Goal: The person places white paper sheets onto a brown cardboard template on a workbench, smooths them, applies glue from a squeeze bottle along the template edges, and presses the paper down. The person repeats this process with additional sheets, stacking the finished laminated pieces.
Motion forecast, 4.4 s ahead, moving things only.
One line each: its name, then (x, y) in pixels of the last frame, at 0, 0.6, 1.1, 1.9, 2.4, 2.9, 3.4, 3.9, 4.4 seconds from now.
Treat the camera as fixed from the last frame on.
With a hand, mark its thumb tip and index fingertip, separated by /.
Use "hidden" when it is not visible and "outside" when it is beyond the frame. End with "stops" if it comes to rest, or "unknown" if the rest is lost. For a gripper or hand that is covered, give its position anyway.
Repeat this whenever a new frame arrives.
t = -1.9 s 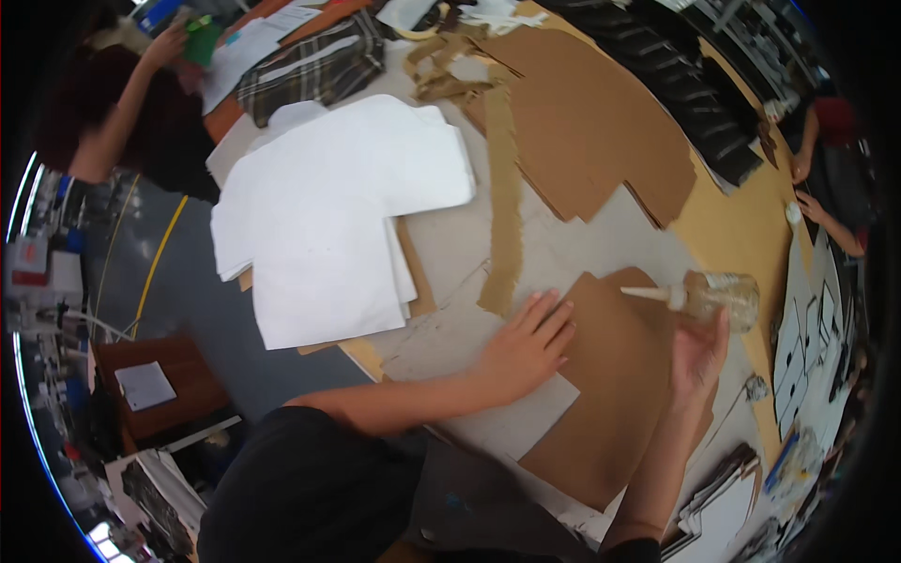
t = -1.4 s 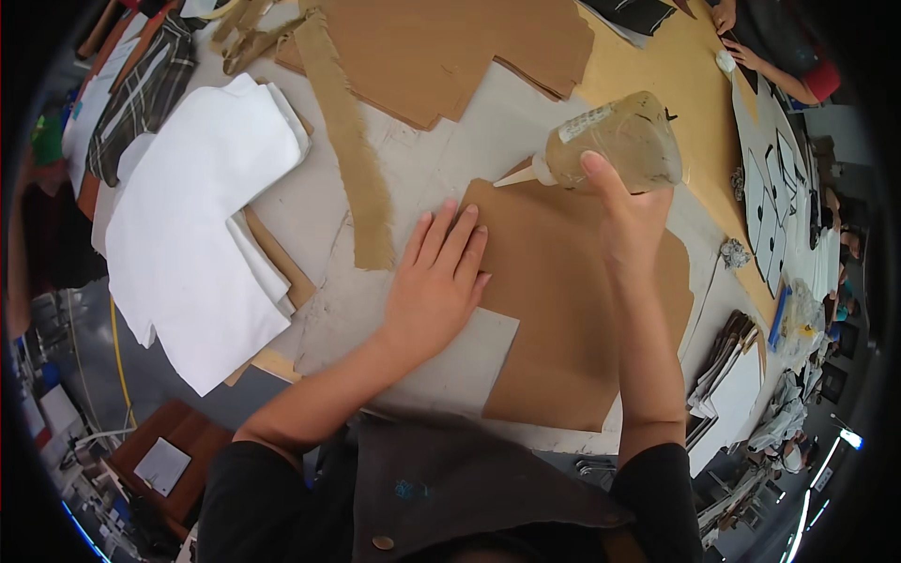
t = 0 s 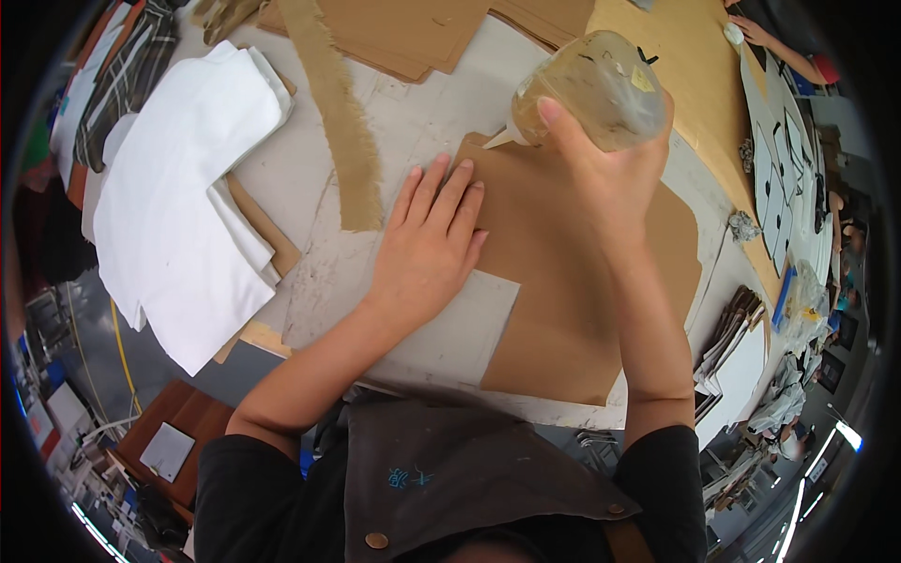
clear glue squeeze bottle: (591, 96) (630, 96) (658, 97) (721, 174) (743, 213) (753, 237) (751, 264) (748, 284) (746, 298)
left hand: (474, 236)/(475, 188) (468, 235)/(472, 187) (462, 234)/(470, 190) (434, 226)/(453, 183) (427, 221)/(446, 179) (425, 216)/(440, 175) (428, 215)/(441, 175) (426, 211)/(438, 172) (430, 208)/(445, 169)
right hand: (534, 102)/(613, 71) (581, 94)/(646, 79) (628, 89)/(662, 80) (703, 161)/(736, 164) (732, 203)/(749, 201) (748, 227)/(754, 223) (751, 256)/(756, 252) (748, 276)/(753, 272) (746, 292)/(749, 285)

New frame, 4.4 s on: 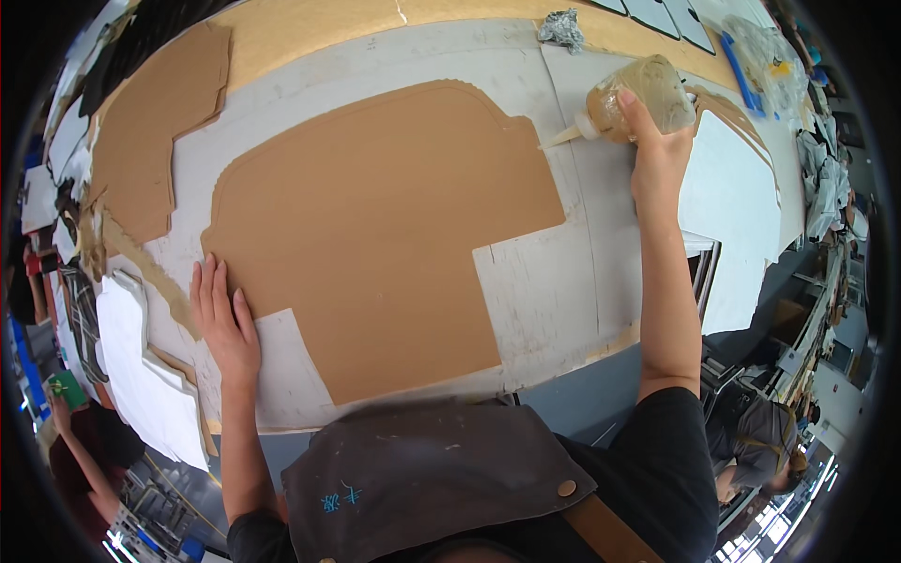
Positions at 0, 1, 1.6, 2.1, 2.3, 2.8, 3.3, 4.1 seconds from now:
clear glue squeeze bottle: (636, 101) (673, 184) (659, 183) (655, 215) (640, 211) (599, 203) (590, 202) (592, 268)
right hand: (621, 94)/(633, 81) (686, 183)/(681, 161) (642, 181)/(674, 167) (650, 214)/(664, 195) (635, 211)/(649, 192) (591, 207)/(605, 180) (578, 208)/(592, 175) (582, 278)/(600, 234)

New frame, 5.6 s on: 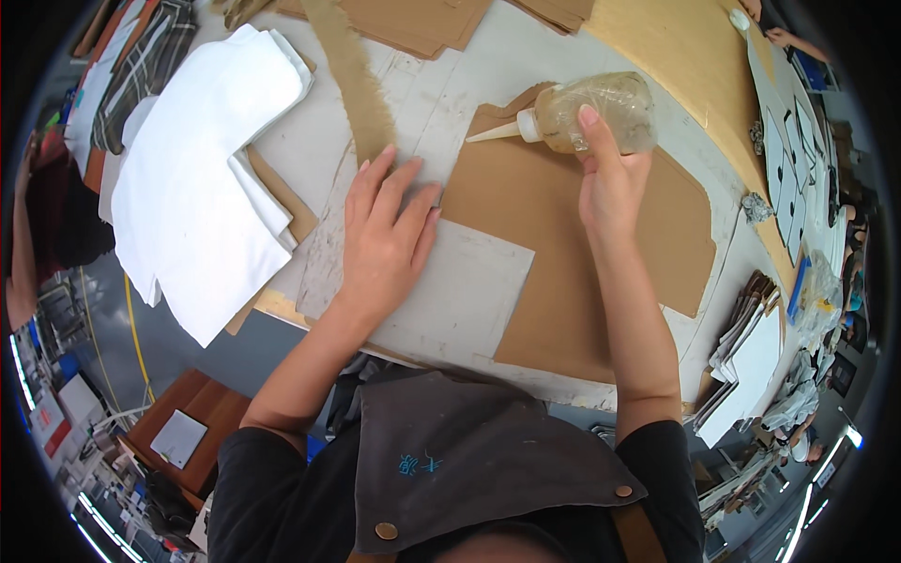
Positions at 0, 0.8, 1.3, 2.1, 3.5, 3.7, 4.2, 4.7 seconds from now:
clear glue squeeze bottle: (591, 115) (553, 193) (612, 234) (650, 280) (593, 374) (604, 379) (643, 391) (670, 394)
left hand: (423, 211)/(431, 189) (413, 208)/(436, 181) (438, 197)/(473, 182) (436, 190)/(469, 176) (440, 177)/(473, 165) (440, 175)/(473, 164) (430, 176)/(468, 163) (421, 175)/(462, 160)
right hand: (581, 111)/(597, 88) (516, 201)/(587, 137) (560, 232)/(635, 174) (627, 258)/(652, 223) (553, 371)/(621, 319) (563, 375)/(636, 330) (605, 389)/(671, 361) (639, 395)/(693, 372)

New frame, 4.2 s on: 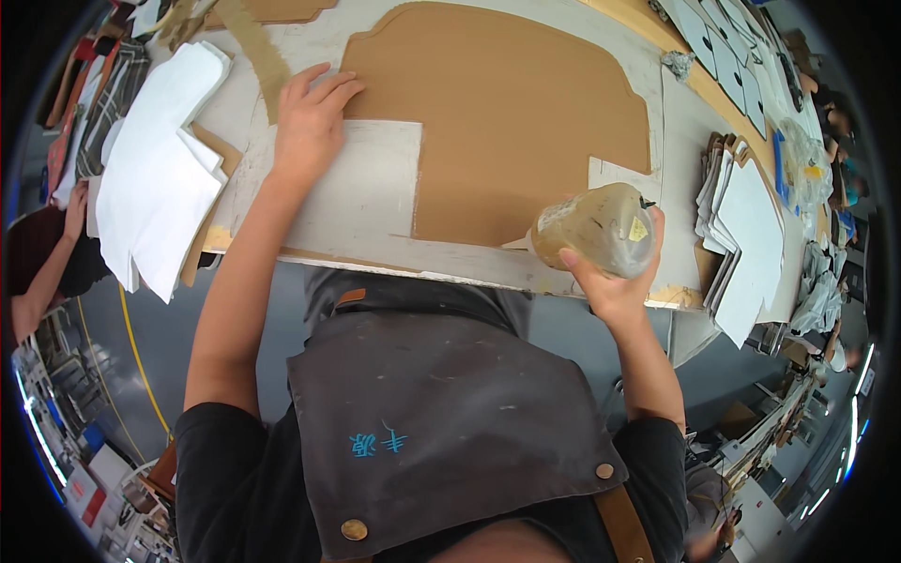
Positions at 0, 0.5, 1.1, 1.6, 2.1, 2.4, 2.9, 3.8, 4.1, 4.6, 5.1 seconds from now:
clear glue squeeze bottle: (593, 231) (646, 250) (668, 242) (638, 152) (686, 177) (674, 215) (681, 210) stops
white T-shaped paper sheet: (152, 152) (152, 152) (152, 152) (152, 152) (152, 152) (152, 152) (152, 152) (151, 180) (155, 173) (162, 168) (156, 163)
left hand: (330, 106)/(356, 85) (322, 107)/(350, 84) (319, 108)/(347, 86) (324, 110)/(350, 88) (347, 120)/(359, 99) (309, 140)/(308, 111) (250, 187)/(240, 177) (200, 172)/(200, 174) (174, 163)/(183, 166) (160, 164)/(176, 166) (142, 156)/(159, 160)
right hand: (555, 253)/(620, 198) (610, 265)/(669, 225) (647, 245)/(683, 218) (629, 154)/(637, 134) (701, 177)/(683, 156) (672, 186)/(690, 168) (340, 91)/(337, 67) (214, 165)/(204, 148) (212, 165)/(193, 144) (214, 161)/(196, 156) (225, 176)/(203, 184)

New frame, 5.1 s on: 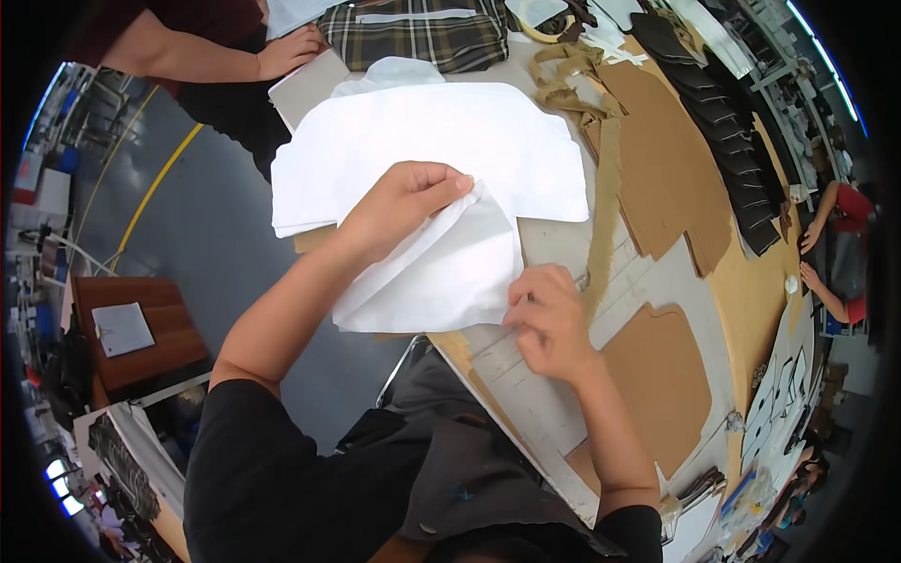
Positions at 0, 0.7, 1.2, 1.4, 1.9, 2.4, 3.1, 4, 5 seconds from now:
white T-shaped paper sheet: (431, 166) (428, 158) (428, 175) (422, 177) (430, 181) (428, 168) (424, 165) (423, 162) outside
left hand: (467, 184)/(470, 204) (470, 231)/(478, 209) (356, 270)/(364, 236) (348, 228)/(347, 220) (368, 135)/(370, 136) (361, 132)/(357, 104) (351, 223)/(348, 211) (289, 224)/(294, 203) outside
right hand: (519, 318)/(504, 307) (464, 232)/(481, 188) (459, 224)/(467, 213) (472, 203)/(478, 196) (496, 129)/(498, 138) (487, 126)/(499, 125) (501, 207)/(511, 169) (592, 209)/(581, 185) outside

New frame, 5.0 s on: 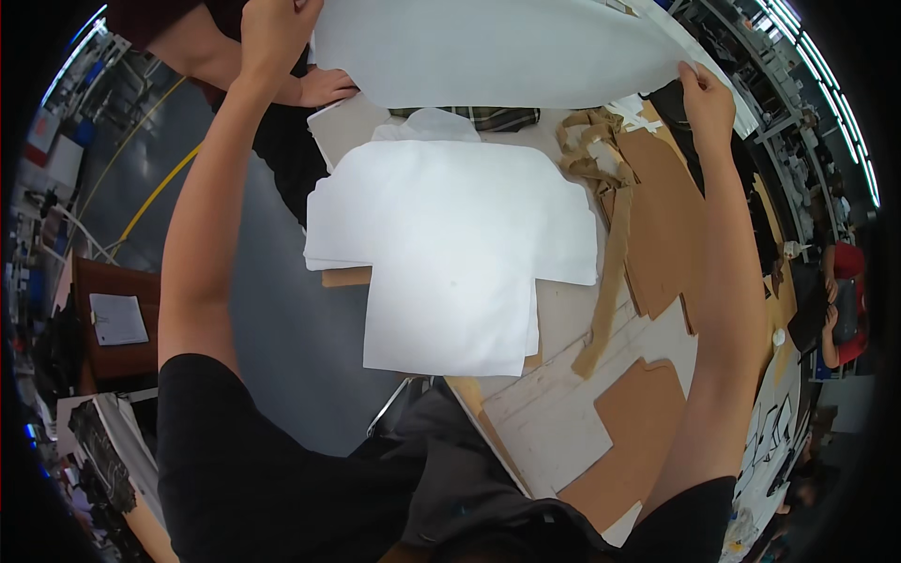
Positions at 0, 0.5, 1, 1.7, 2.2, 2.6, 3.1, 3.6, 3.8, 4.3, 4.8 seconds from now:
white T-shaped paper sheet: (486, 51) (449, 221) (441, 249) (455, 262) (531, 320) (650, 423) (665, 441) (658, 440) stops
left hand: (316, 4)/outside (286, 269)/(290, 252) (291, 302)/(291, 280) (304, 264)/(313, 253) (389, 277)/(407, 256) (599, 360)/(614, 347) (647, 380)/(648, 369) (640, 377)/(639, 370) stops
right hand: (678, 65)/(681, 64) (643, 286)/(640, 260) (447, 364)/(434, 319) (594, 284)/(608, 268) (660, 351)/(662, 332) (705, 475)/(710, 461) (686, 502)/(698, 491) (680, 504)/(693, 493) (680, 504)/(692, 493) (677, 503)/(688, 492) (672, 500)/(686, 489)

